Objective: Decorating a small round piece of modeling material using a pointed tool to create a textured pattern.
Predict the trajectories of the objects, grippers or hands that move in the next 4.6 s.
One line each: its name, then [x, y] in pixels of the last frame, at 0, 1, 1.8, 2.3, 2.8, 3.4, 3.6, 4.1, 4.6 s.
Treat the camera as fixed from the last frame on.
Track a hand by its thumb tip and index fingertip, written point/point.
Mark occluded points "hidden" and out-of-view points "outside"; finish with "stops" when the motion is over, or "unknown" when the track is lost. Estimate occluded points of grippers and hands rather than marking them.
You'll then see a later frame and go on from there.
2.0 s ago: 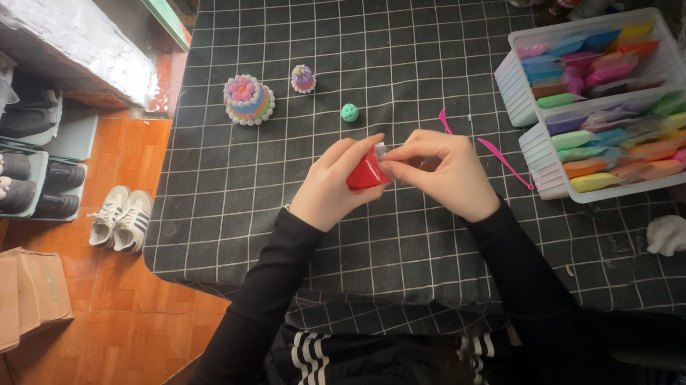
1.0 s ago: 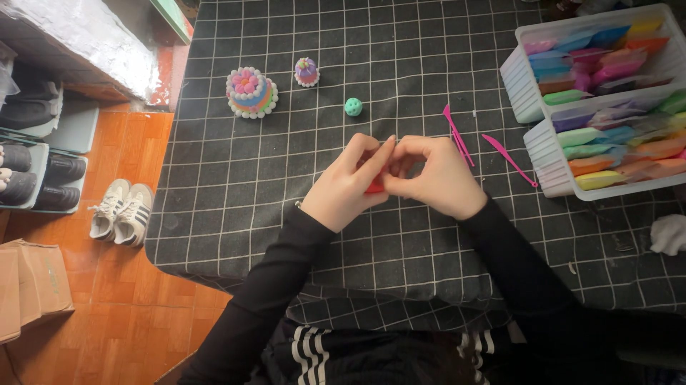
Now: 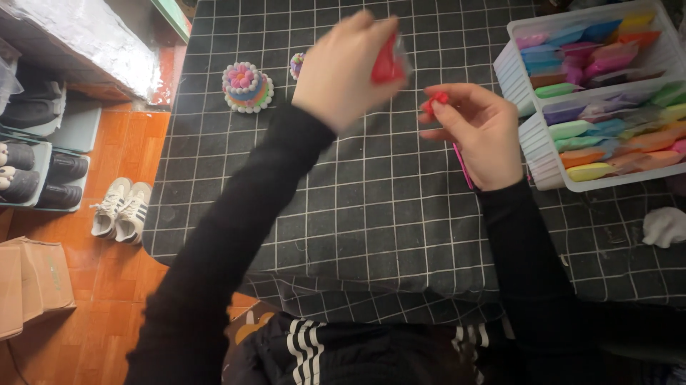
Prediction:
red clay packet in clear wrapper: [390, 61] [387, 33] stops
small lump of red clay: [435, 103] [375, 129] [393, 144] [375, 134] [384, 137] [385, 139] [384, 137] [384, 137] hidden
left hand: [398, 81]/[390, 42] [384, 134]/[383, 118] [393, 136]/[395, 156] [390, 135]/[391, 144] [381, 128]/[388, 150] [384, 136]/[389, 150] [386, 136]/[390, 149] [385, 136]/[390, 140] [381, 130]/[387, 136]
right hand: [433, 103]/[427, 92] [381, 143]/[385, 120] [381, 144]/[385, 142] [379, 147]/[374, 129] [388, 148]/[384, 130] [391, 147]/[387, 139] [390, 146]/[387, 138] [404, 126]/[402, 115] [393, 132]/[394, 127]

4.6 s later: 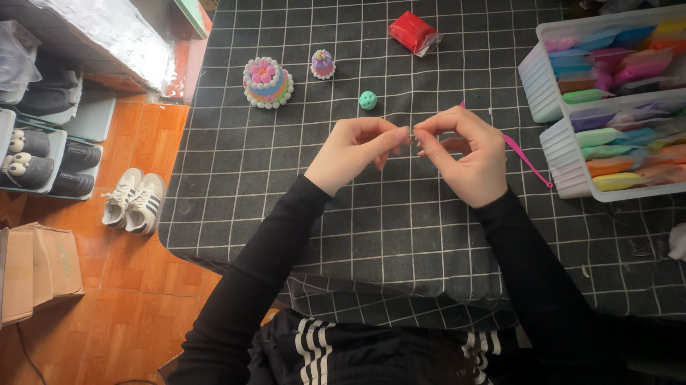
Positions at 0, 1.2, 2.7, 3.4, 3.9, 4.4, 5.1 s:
small lump of red clay: hidden [400, 139] hidden hidden hidden [379, 126] [359, 118]
left hand: [403, 133]/[408, 138] [409, 142]/[413, 140] [403, 140]/[409, 141] [400, 142]/[410, 137] [406, 140]/[410, 139] [398, 128]/[403, 124] [359, 104]/[374, 93]

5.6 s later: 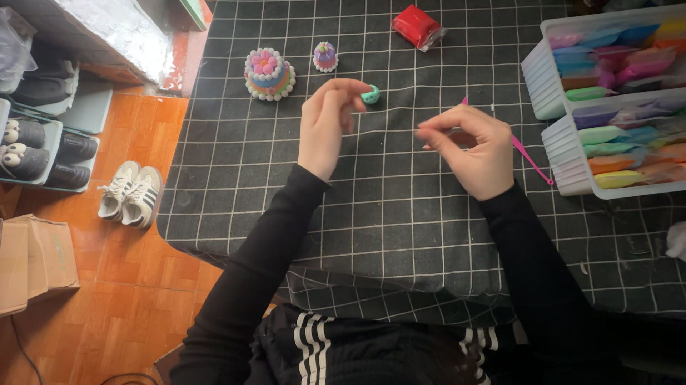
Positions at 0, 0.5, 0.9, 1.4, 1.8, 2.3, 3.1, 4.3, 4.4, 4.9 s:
mint green dotted clay ball: [371, 94] [371, 94] [378, 92] [414, 112] [419, 113] [420, 115] [419, 125] stops
left hand: [346, 95]/[368, 86] [380, 110]/[365, 73] [380, 104]/[376, 78] [420, 131]/[416, 101] [425, 130]/[425, 103] [426, 130]/[428, 105] [426, 146]/[427, 112] stops
right hand: [420, 130]/[421, 124] [421, 130]/[426, 122] [425, 129]/[427, 119] [441, 120]/[446, 112] [442, 121]/[449, 111] [444, 120]/[451, 111] [425, 132]/[428, 119] [438, 139]/[436, 114] [440, 141]/[434, 119] [438, 143]/[426, 123]

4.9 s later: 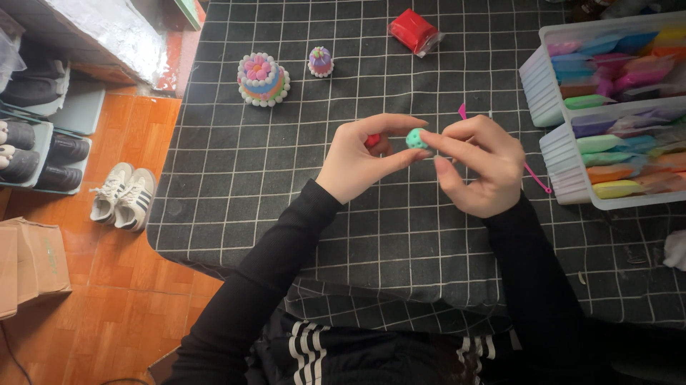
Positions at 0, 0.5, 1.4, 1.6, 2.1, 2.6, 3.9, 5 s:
mint green dotted clay ball: [417, 139] [396, 119] [375, 113] [370, 110] stops
small lump of red clay: [372, 140] hidden hidden hidden [406, 137] [412, 133] [412, 150] hidden
left hand: [424, 157]/[422, 126] [403, 132]/[400, 103] [377, 105]/[372, 98] [351, 89]/[363, 75] [418, 143]/[410, 133] [418, 145]/[417, 121] [415, 158]/[417, 137] [414, 148]/[418, 147]
right hand: [436, 154]/[424, 133] [452, 139]/[443, 115] [436, 142]/[429, 125] [440, 137]/[431, 122] [413, 150]/[411, 131] [423, 147]/[422, 129] [421, 155]/[422, 146] [427, 139]/[429, 136]

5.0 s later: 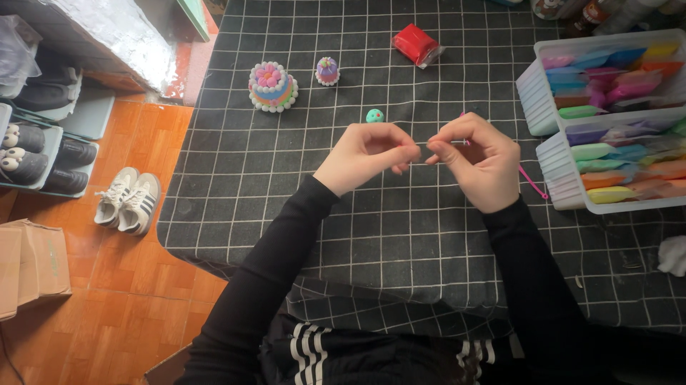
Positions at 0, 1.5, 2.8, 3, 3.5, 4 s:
left hand: [416, 151]/[420, 150] [421, 153]/[427, 149] [406, 135]/[416, 131] [409, 131]/[416, 128] [401, 121]/[407, 114] [368, 93]/[374, 89]

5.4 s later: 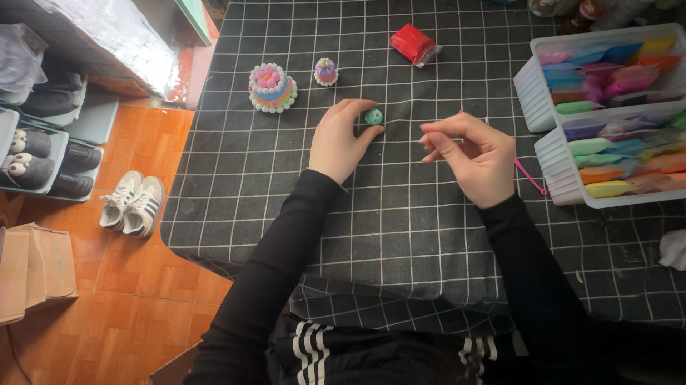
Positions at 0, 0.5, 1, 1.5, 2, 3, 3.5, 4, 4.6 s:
mint green dotted clay ball: [373, 117] [415, 129] [417, 131] [417, 133] [417, 135] [418, 141] [415, 139] [416, 137] [398, 118]
small lump of red clay: hidden [374, 138] [376, 143] [375, 141] [374, 142] [374, 143] [373, 144] [372, 143] [358, 129]
left hand: [380, 129]/[373, 103] [419, 141]/[421, 114] [416, 145]/[423, 116] [421, 148]/[423, 117] [424, 152]/[423, 118] [426, 160]/[424, 127] [426, 155]/[423, 127] [425, 153]/[422, 126] [406, 133]/[401, 110]
right hand: [427, 135]/[424, 130] [444, 128]/[447, 118] [443, 133]/[452, 122] [442, 133]/[449, 125] [435, 137]/[442, 129] [430, 144]/[437, 136] [428, 143]/[430, 136] [442, 152]/[430, 135] [454, 135]/[443, 117]

